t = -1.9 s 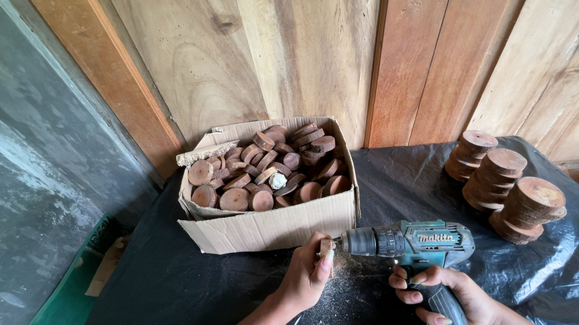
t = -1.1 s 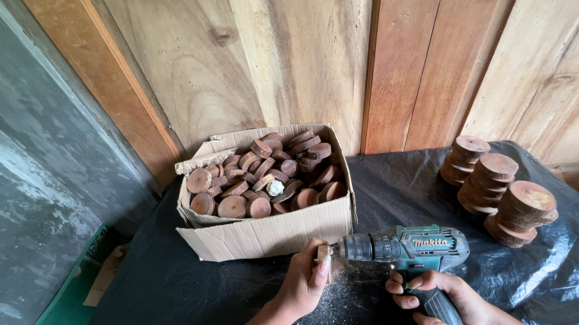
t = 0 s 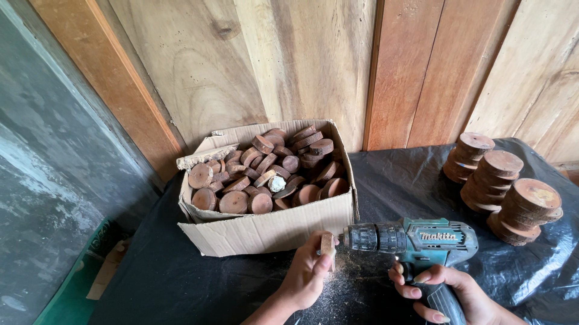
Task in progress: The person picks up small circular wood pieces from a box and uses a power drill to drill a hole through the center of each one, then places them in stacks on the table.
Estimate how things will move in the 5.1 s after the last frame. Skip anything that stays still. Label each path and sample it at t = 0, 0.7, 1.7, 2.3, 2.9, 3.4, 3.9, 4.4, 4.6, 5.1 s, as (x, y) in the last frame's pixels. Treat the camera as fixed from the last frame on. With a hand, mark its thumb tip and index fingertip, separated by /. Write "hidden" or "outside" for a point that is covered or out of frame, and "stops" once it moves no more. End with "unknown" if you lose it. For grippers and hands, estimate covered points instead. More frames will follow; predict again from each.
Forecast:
right hand: (422, 281)/(399, 276) (421, 281)/(397, 275) (422, 277)/(411, 273) (418, 274)/(413, 276) (418, 273)/(408, 271) (417, 273)/(411, 273) stops

